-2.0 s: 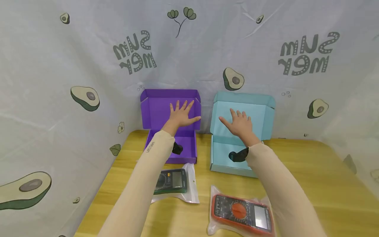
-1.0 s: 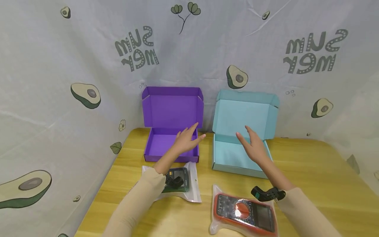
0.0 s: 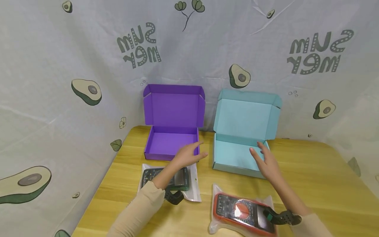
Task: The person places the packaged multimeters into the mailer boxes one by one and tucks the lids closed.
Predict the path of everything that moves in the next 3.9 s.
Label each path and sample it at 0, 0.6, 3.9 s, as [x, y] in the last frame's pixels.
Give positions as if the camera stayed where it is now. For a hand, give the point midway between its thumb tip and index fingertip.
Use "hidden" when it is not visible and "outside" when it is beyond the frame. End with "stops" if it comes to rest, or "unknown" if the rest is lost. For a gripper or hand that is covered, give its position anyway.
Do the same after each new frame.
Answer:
left hand: [213, 148] [225, 163] [248, 216]
right hand: [263, 145] [273, 155] [283, 164]

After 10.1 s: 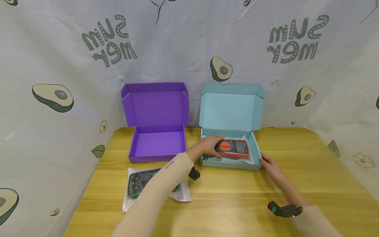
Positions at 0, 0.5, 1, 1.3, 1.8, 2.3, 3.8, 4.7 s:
light blue mailer box: [231, 130] [231, 130] [231, 130] [231, 130] [231, 130] [232, 132] [234, 143] [230, 145]
left hand: [232, 147] [216, 123] [207, 111] [207, 112] [212, 115] [207, 117] [211, 125] [210, 138]

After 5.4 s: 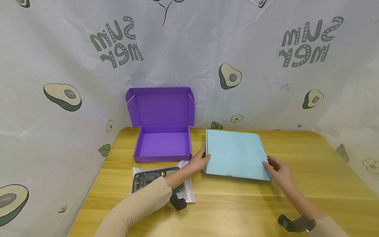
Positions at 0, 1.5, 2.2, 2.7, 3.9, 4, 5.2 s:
left hand: [215, 150] [215, 164] [214, 151] stops
right hand: [274, 161] [278, 174] [268, 166] stops

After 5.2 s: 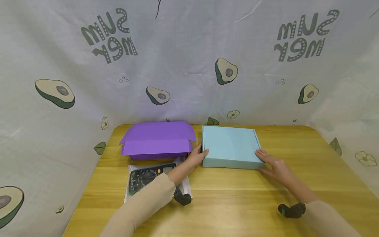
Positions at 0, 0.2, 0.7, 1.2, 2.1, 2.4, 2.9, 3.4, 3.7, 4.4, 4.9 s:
left hand: [212, 146] [212, 146] [212, 146] [215, 148] [215, 156] [215, 156] [214, 156] [214, 156] [214, 156] [214, 157] [210, 157]
right hand: [265, 162] [265, 163] [265, 153] [268, 149] [268, 150] [268, 150] [268, 150] [268, 150] [268, 150] [267, 150] [263, 143]

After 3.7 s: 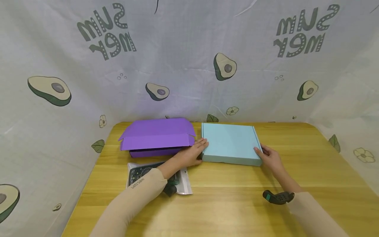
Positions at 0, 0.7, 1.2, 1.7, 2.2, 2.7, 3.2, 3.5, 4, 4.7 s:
purple mailer box: [158, 138] [158, 138] [158, 138] [158, 138] [158, 138] [158, 138] [157, 138] [158, 137] [158, 136] [157, 130]
left hand: [213, 153] [214, 154] [210, 154] [203, 154] [198, 156] [196, 156] [192, 157] [187, 161] [175, 166] [171, 168]
right hand: [267, 147] [266, 146] [263, 140] [231, 138] [203, 137] [199, 133] [198, 131] [199, 127] [198, 120] [198, 109]

